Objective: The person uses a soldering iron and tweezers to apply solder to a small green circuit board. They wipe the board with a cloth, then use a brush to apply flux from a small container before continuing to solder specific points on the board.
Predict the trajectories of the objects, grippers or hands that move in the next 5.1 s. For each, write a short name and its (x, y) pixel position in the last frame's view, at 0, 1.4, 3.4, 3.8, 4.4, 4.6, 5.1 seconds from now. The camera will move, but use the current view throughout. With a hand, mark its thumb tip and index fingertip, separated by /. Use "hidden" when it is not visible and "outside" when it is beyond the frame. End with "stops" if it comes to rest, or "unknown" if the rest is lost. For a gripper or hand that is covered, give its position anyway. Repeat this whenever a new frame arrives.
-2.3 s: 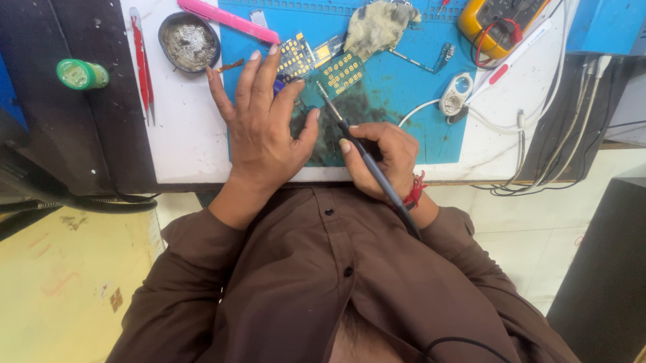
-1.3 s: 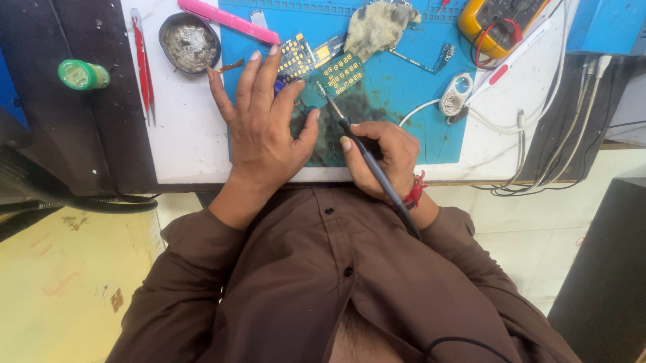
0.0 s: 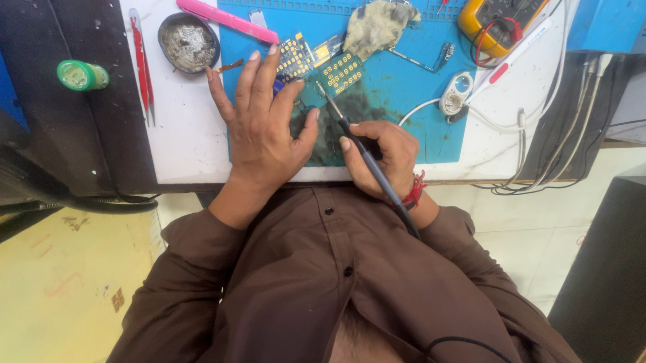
stained wiping cloth: (378, 27) (378, 27) (378, 27) (378, 27) (334, 62) (335, 58) (346, 99)
left hand: (319, 107)/(302, 81) (319, 108)/(302, 82) (298, 164)/(293, 157) (314, 156)/(311, 149) (326, 97)/(312, 65) stops

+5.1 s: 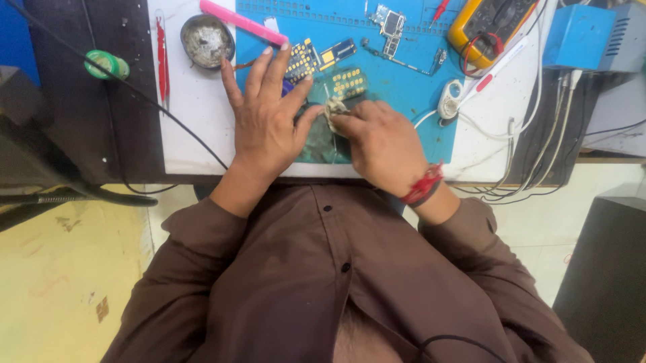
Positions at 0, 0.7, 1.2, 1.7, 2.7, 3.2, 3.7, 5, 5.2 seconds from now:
stained wiping cloth: (337, 111) (331, 86) (335, 114) (326, 96) (324, 95) (336, 121) (323, 91) (326, 100) (328, 79)
right hand: (353, 137)/(336, 121) (343, 99)/(340, 84) (343, 129)/(333, 118) (334, 105)/(328, 99) (331, 99)/(332, 96) (342, 130)/(344, 124) (337, 95)/(338, 87) (336, 102)/(330, 91) (337, 102)/(329, 90)

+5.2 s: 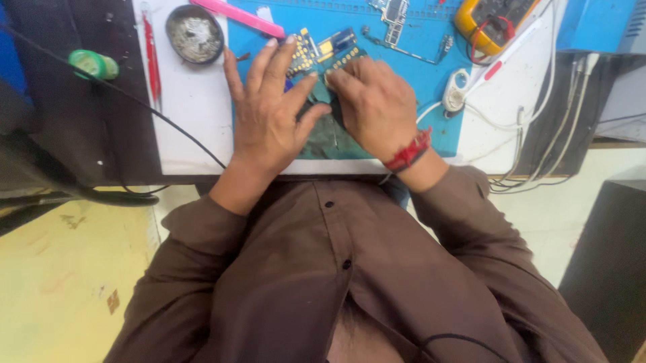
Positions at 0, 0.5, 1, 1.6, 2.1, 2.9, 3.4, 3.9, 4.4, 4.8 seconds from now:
stained wiping cloth: (330, 78) (333, 93) (330, 86) (329, 88) (390, 75) (389, 56) stops
small green circuit board: (339, 67) (339, 67) (339, 67) (339, 67) (339, 67) (324, 85) (321, 85) (333, 87) stops
round metal flux tin: (195, 34) (195, 34) (195, 34) (195, 34) (195, 34) (195, 34) (195, 34) (183, 42) (287, 109) (335, 133)
left hand: (327, 112)/(312, 80) (325, 110)/(313, 80) (325, 110)/(312, 79) (324, 111)/(312, 80) (322, 111)/(306, 70) (286, 105)/(267, 76) (288, 109)/(269, 78) (211, 71)/(148, 26) (298, 132)/(260, 83) (300, 131)/(269, 95)
right hand: (341, 99)/(332, 87) (344, 103)/(330, 91) (343, 105)/(330, 90) (343, 106)/(331, 93) (399, 92)/(404, 85) (325, 99)/(331, 62) (331, 109)/(343, 91) (346, 136)/(362, 138) (348, 134)/(362, 114) (349, 125)/(352, 105)

